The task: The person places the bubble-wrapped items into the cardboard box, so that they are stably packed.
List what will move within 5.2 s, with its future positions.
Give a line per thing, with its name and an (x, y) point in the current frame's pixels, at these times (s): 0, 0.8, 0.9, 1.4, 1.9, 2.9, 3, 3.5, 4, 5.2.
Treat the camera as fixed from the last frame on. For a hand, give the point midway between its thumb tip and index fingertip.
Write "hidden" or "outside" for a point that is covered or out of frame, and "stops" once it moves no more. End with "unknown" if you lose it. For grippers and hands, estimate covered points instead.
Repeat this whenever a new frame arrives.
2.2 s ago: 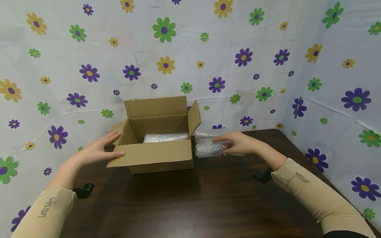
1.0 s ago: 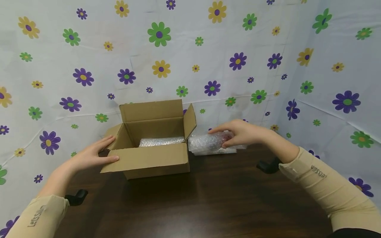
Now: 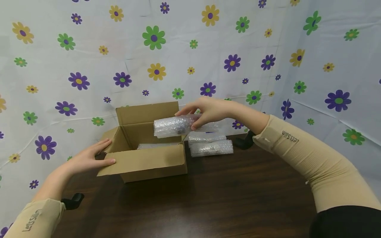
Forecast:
bubble-wrapped item with pink end: (182, 125) (156, 118) (156, 118) (155, 117) (151, 120) (151, 126) (151, 126) (159, 143) stops
right hand: (183, 123) (157, 116) (156, 116) (152, 114) (150, 118) (150, 124) (150, 124) (149, 123) (147, 121) (191, 117)

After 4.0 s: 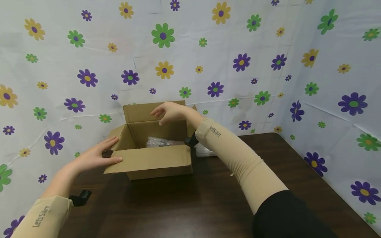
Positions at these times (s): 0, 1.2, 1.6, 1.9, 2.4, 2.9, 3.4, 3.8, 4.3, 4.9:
slim bubble-wrapped item: (205, 151) (205, 151) (205, 151) (205, 151) (205, 151) (205, 151) (218, 149) stops
right hand: (154, 120) (199, 117) (211, 123) (216, 134) (216, 144) (218, 147) (216, 149) unknown

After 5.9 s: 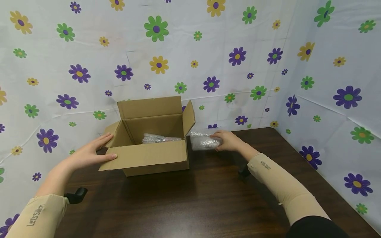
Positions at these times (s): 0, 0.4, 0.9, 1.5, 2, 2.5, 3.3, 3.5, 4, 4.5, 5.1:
slim bubble-wrapped item: (212, 142) (214, 138) (218, 131) (221, 127) (220, 131) (217, 137) (209, 144) (203, 145) (182, 144) (157, 138) (145, 135)
right hand: (213, 144) (216, 139) (222, 132) (226, 129) (225, 133) (223, 138) (215, 144) (209, 145) (189, 144) (166, 139) (151, 135)

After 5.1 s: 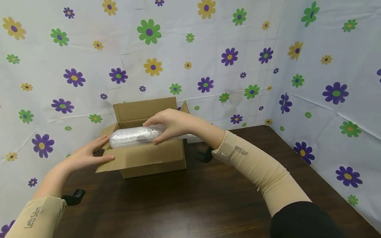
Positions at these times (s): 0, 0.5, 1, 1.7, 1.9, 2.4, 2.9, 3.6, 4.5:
slim bubble-wrapped item: (140, 136) (139, 127) (141, 128) (145, 135) (145, 136) hidden hidden hidden hidden
right hand: (147, 135) (143, 127) (143, 127) (144, 134) (145, 134) (146, 135) (150, 129) (177, 111) (201, 116)

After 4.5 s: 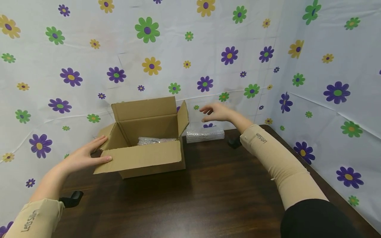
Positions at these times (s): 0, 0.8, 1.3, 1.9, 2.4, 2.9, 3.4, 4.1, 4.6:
right hand: (201, 116) (203, 130) (204, 130) (204, 132) (203, 133) (202, 134) (203, 134) (207, 129) (212, 130)

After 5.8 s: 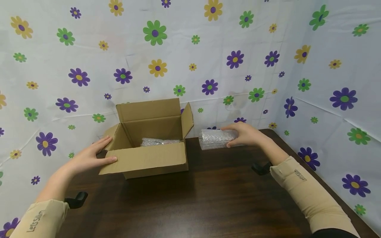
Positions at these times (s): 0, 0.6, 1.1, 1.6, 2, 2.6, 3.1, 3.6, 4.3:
wide bubble-wrapped item: (221, 138) (225, 139) (224, 139) (223, 140) (221, 140) (216, 141) (204, 138) (183, 130) (154, 116)
right hand: (224, 138) (227, 138) (227, 139) (226, 139) (224, 139) (220, 140) (206, 137) (185, 130) (155, 115)

